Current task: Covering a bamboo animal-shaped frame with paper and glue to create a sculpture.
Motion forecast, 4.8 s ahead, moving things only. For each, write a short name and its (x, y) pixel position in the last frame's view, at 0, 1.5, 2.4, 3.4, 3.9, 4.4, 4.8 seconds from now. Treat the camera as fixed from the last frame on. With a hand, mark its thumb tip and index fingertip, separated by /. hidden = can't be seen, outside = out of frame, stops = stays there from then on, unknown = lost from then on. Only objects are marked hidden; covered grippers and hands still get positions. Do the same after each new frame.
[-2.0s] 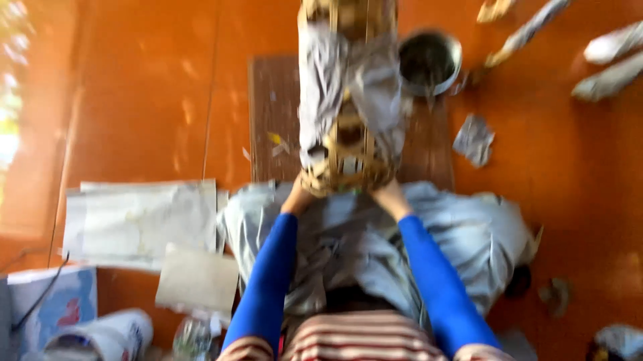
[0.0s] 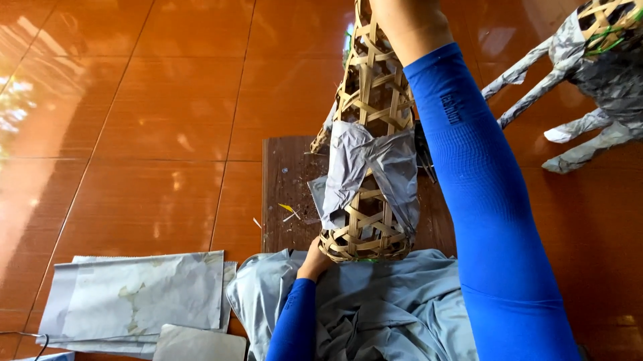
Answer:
woven bamboo animal frame: (372, 150) (346, 184) (321, 160) (348, 178) (351, 146) (342, 155) (339, 154)
left hand: (341, 245)/(343, 236) (320, 262)/(320, 248) (371, 231)/(368, 222) (304, 136)/(298, 114) (270, 158)/(259, 153) (285, 214)/(274, 204) (283, 225)/(273, 211)
right hand: (368, 18)/(375, 2) (372, 247)/(386, 221) (359, 237)/(363, 222) (316, 284)/(319, 275) (393, 239)/(406, 213) (387, 219)/(392, 206) (384, 220)/(394, 204)

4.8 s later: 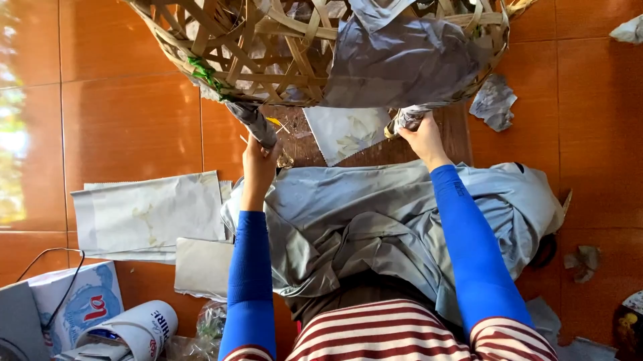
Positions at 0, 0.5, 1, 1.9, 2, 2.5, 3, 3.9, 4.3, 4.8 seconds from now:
woven bamboo animal frame: (332, 48) (319, 57) (327, 78) stops
pale grey paper piece: (345, 132) (345, 132) (345, 132) (349, 157) (354, 156) (372, 170) (340, 158) (325, 159) (333, 157) (344, 161)
black-handled scissors: (546, 246) (546, 246) (546, 246) (546, 246) (546, 246) (576, 258) (602, 260) (365, 218) stops
left hand: (280, 142)/(267, 128) (279, 139)/(266, 130) (268, 170)/(263, 170) (317, 162)/(330, 159) (322, 161)/(328, 159) (322, 176)/(329, 168) (325, 185)/(328, 179) (348, 183)/(351, 186) (352, 187)/(355, 190) (351, 189)/(351, 190)
right hand: (398, 127)/(412, 106) (398, 120)/(409, 109) (436, 137)/(446, 123) (357, 179)/(352, 176) (356, 190)/(352, 187) (592, 248)/(592, 246) (589, 278)/(620, 265) (367, 226)/(365, 224) (355, 226)/(354, 221) (357, 218)/(355, 221)

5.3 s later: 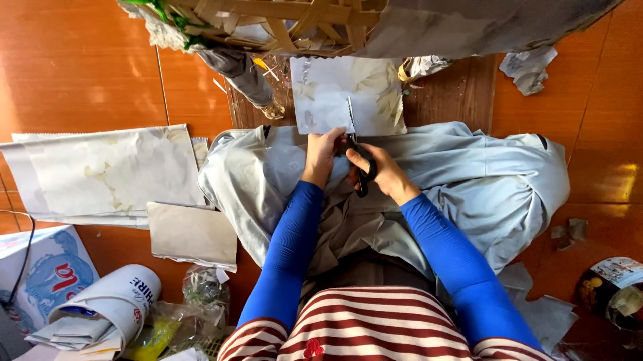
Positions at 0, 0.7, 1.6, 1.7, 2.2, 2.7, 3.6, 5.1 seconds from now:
pale grey paper piece: (347, 95) (328, 94) (323, 92) (314, 92) (318, 95) (323, 97) (352, 84) (332, 101)
pale grey paper offcut: hidden (381, 90) (380, 74) stops
black-handled scissors: (356, 150) (358, 124) (358, 93) (357, 96) (354, 94) (354, 93) (410, 155) hidden
left hand: (342, 127)/(341, 130) (344, 126)/(345, 129) (343, 121)/(343, 120) (340, 120)/(342, 123) (339, 119)/(341, 122) (346, 122)/(343, 114) (322, 97)/(323, 86) (310, 104)/(315, 95)
right hand: (349, 149)/(345, 154) (346, 120)/(345, 127) (350, 86)/(347, 84) (351, 88)/(346, 89) (345, 79)/(341, 89) (335, 91)/(337, 86) (401, 186)/(404, 152) outside

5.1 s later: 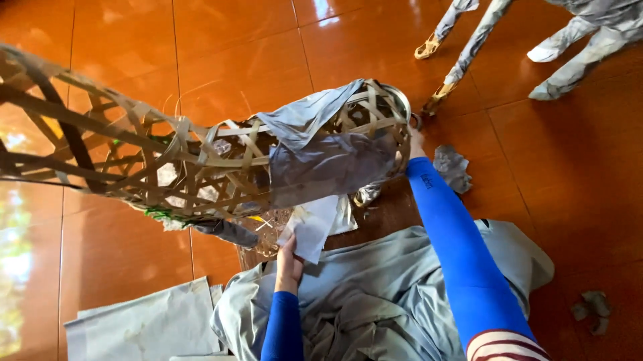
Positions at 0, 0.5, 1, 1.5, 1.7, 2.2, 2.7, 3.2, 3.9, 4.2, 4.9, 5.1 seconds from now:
pale grey paper piece: (310, 228) (312, 219) (313, 208) (313, 200) (314, 197) (311, 200) (300, 203) (306, 206) (304, 204) (300, 205) (316, 231) (330, 241)
pair of glue sticks: hidden hidden (334, 258) (261, 256) (261, 256) (282, 253) (303, 235) (292, 209) (289, 206) (288, 203) (325, 259) (304, 316)
left hand: (293, 234)/(297, 226) (295, 227)/(296, 216) (300, 221)/(306, 215) (308, 227)/(307, 218) (303, 225)/(308, 220) (297, 223)/(305, 217) (300, 227)/(303, 219) (304, 228)/(306, 221) (302, 227)/(305, 221) (299, 227)/(304, 221) (299, 245)/(302, 245) (306, 254)/(309, 256)
right hand: (401, 126)/(397, 121) (417, 174)/(413, 168) (395, 271)/(385, 248) (330, 249)/(314, 235) (332, 250)/(317, 237) (343, 264)/(333, 246) (358, 248)/(349, 230) (336, 215)/(322, 197) (343, 218)/(329, 200) (327, 215)/(319, 196) (351, 252)/(356, 221) (339, 241)/(340, 202)

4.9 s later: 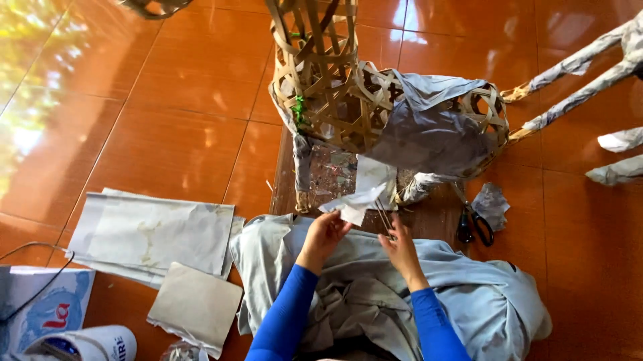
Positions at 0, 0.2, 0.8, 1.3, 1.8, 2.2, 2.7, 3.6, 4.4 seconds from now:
woven bamboo animal frame: (382, 115) (382, 115) (382, 115) (382, 115) (382, 115) (382, 115) (382, 115) (389, 136) (398, 126)
pale grey paper piece: (354, 206) (371, 217) (358, 231) (352, 230) (375, 202) (350, 160) (346, 141) (349, 148) (367, 134)
pair of glue sticks: (385, 219) (388, 239) stops
left hand: (333, 211)/(336, 213) (340, 220)/(344, 222) (326, 221)/(334, 219) (316, 215)/(319, 211) (346, 205)/(361, 203) (323, 186)/(337, 188) (339, 152)/(282, 122) (342, 158)/(294, 125) (336, 160)/(295, 125)
right hand: (379, 236)/(394, 212) (385, 217)/(401, 184) (415, 235)/(405, 168) (405, 232)/(395, 218) (414, 171)/(412, 167) (371, 120)/(373, 114) (365, 106)/(369, 101) (341, 123)/(364, 56) (332, 164)/(336, 167)

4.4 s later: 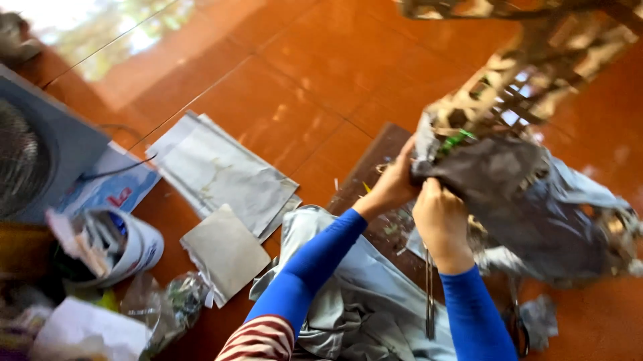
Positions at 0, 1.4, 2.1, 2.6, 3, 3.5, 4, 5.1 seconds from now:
woven bamboo animal frame: (522, 186) (517, 174) (517, 174) (508, 179) (518, 179) (519, 186) (521, 182) (505, 178)
pale grey paper piece: (487, 175) (476, 167) (484, 155) (474, 157) (482, 161) (483, 167) (489, 165) (493, 154)
left hand: (430, 183)/(416, 132) (424, 208)/(436, 194) (422, 174)/(443, 159) (419, 159)/(429, 145) (422, 160)/(439, 150) (418, 155)/(443, 145) (414, 147)/(420, 137) (380, 203)/(371, 174)
right hand: (425, 185)/(426, 189) (511, 191)/(572, 159) (520, 153)/(532, 153) (523, 151)/(527, 153) (532, 150)/(538, 148) (538, 148)/(548, 137) (545, 151)/(547, 137) (488, 181)/(516, 161)

